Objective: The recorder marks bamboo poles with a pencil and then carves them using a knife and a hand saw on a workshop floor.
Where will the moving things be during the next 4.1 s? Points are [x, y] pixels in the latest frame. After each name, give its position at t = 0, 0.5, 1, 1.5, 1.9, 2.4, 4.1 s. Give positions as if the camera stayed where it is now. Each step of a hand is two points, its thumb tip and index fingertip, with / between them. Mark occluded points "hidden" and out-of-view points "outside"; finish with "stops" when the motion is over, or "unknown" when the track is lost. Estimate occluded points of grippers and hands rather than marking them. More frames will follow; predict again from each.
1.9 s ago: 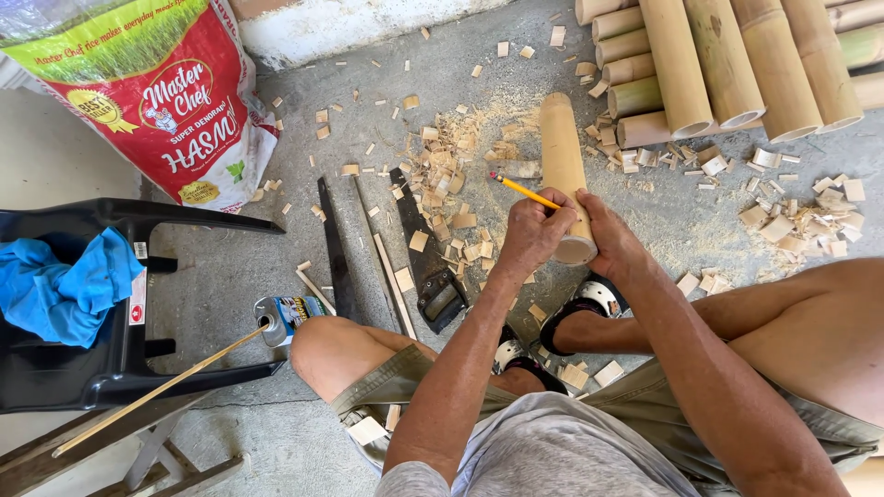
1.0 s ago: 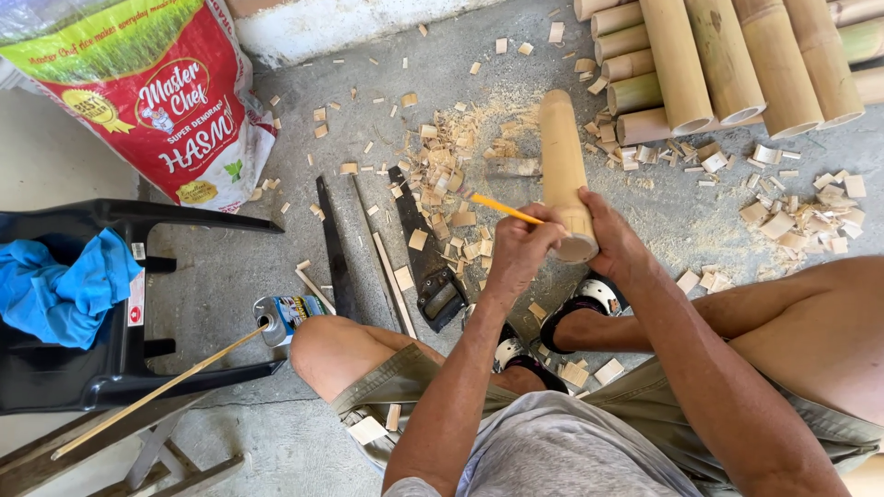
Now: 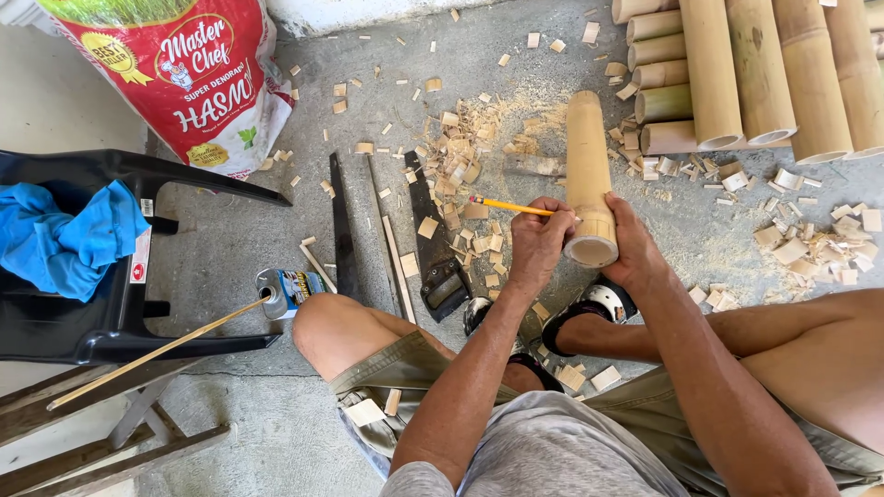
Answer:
bamboo pole: [588, 177] [587, 174] [596, 165] [573, 143] [573, 151] [554, 149] [576, 203]
yellow pencil: [517, 208] [515, 207] [466, 244] [491, 198] [517, 167] [504, 206] [323, 228]
small wooden block: [533, 164] [533, 164] [533, 164] [533, 164] [533, 164] [499, 192] [493, 205]
left hand: [570, 213]/[572, 215] [569, 215]/[574, 216] [507, 245]/[510, 249] [494, 208]/[498, 210] [498, 183]/[495, 153] [511, 219]/[494, 218] [332, 256]/[332, 259]
right hand: [609, 194]/[585, 200] [610, 191]/[582, 197] [615, 183]/[581, 191] [600, 130]/[574, 152] [578, 179]/[590, 174] [609, 222]/[618, 182] unknown

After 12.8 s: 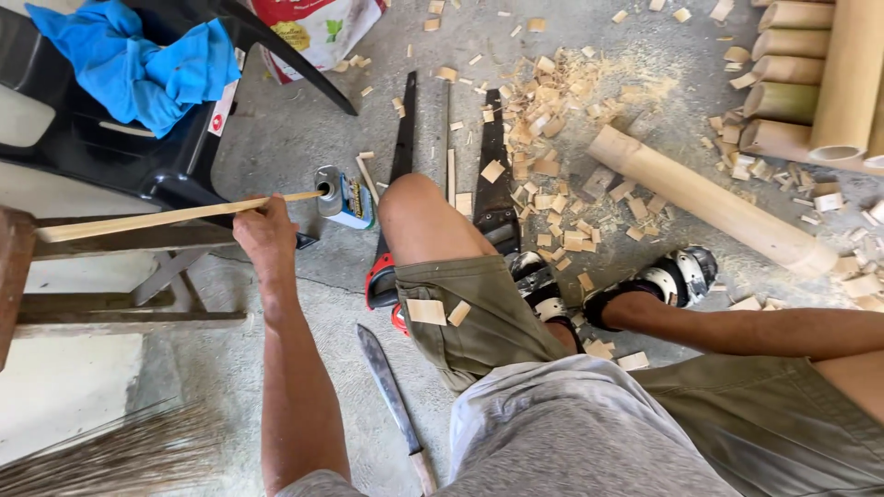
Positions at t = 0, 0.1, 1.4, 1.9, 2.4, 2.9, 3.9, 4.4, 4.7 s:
bamboo pole: [711, 203] [711, 203] [711, 203] [721, 195] stops
black-handled hand saw: [493, 186] [493, 186] [497, 183] [508, 186] [545, 140] [587, 146] [619, 155] [618, 155] [614, 161]
left hand: [272, 197]/[277, 207] [298, 207]/[301, 226] [524, 242]/[509, 237] [542, 240]/[526, 234] [561, 197]/[548, 206] [570, 206]/[556, 207] [593, 203]/[580, 212] [597, 202]/[582, 196] [592, 208]/[583, 204]

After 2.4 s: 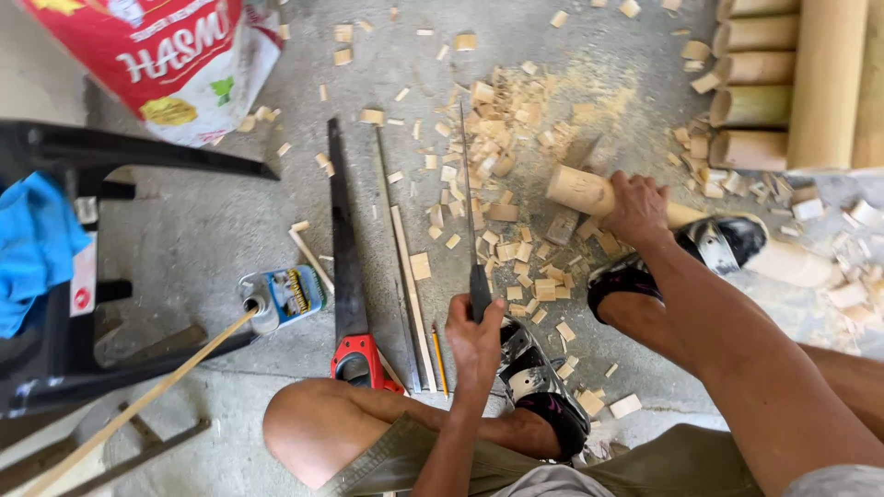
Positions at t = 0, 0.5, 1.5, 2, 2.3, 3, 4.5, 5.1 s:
black-handled hand saw: [471, 221] [519, 231] [557, 233] [555, 239] [552, 245] [554, 246] [572, 196] [552, 238]
left hand: [495, 300]/[486, 304] [504, 324]/[492, 315] [530, 315]/[519, 318] [533, 320]/[518, 299] [529, 325]/[521, 306] [529, 329]/[520, 309] [552, 280]/[542, 258] [529, 324]/[521, 298]
right hand: [602, 226]/[614, 186] [599, 220]/[616, 188] [584, 192]/[611, 190] [583, 193]/[610, 191] [581, 193]/[608, 192] [582, 194]/[608, 192] [605, 227]/[613, 193] [595, 227]/[612, 190]

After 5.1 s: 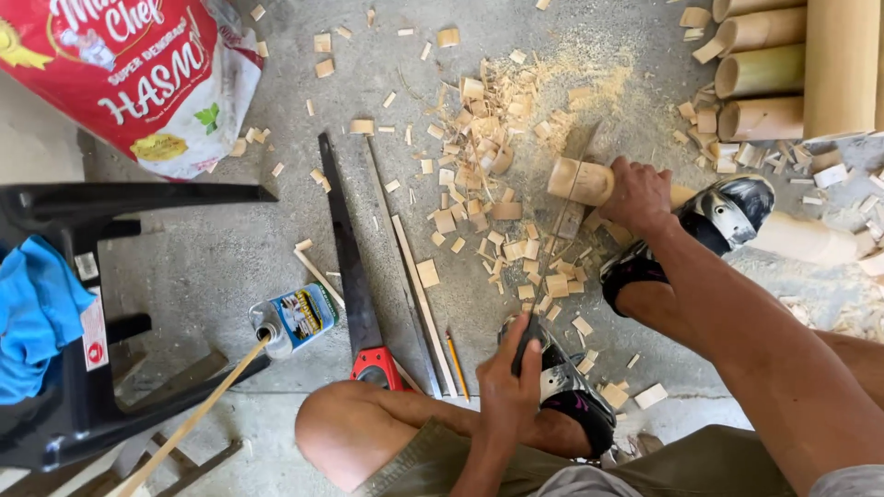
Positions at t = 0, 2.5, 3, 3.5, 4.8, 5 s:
bamboo pole: [685, 202] [517, 259] [517, 259] [517, 259] [715, 242] [706, 221]
black-handled hand saw: [555, 246] outside [291, 485] [328, 379] stops
red-handled hand saw: [354, 280] [354, 280] [354, 280] [354, 280] [282, 140] [470, 178]
left hand: [538, 334]/[528, 306] [384, 462]/[355, 455] [377, 451]/[353, 436] [371, 387]/[351, 377] [285, 384]/[240, 355] [444, 404]/[408, 365]

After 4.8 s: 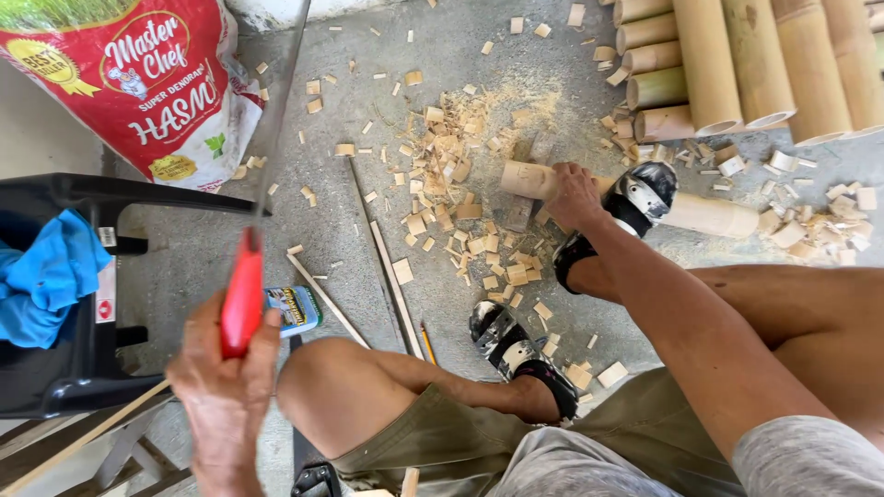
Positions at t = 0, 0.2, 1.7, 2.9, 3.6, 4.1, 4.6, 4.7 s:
bamboo pole: [615, 193] [609, 182] [606, 169] [604, 168] stops
red-handled hand saw: [275, 138] [412, 151] [517, 218] [521, 217] [524, 183] [518, 181] [522, 167] [523, 173]
left hand: [268, 319]/[234, 299] [398, 325]/[366, 289] [494, 326]/[485, 308] [502, 310]/[493, 292] [506, 280]/[500, 267] [500, 272]/[494, 260] [502, 264]/[495, 251] [508, 269]/[500, 253]
right hand: [553, 201]/[556, 166] [550, 205]/[556, 166] [538, 182]/[558, 180] [568, 219]/[576, 187] [572, 215]/[574, 184] stops

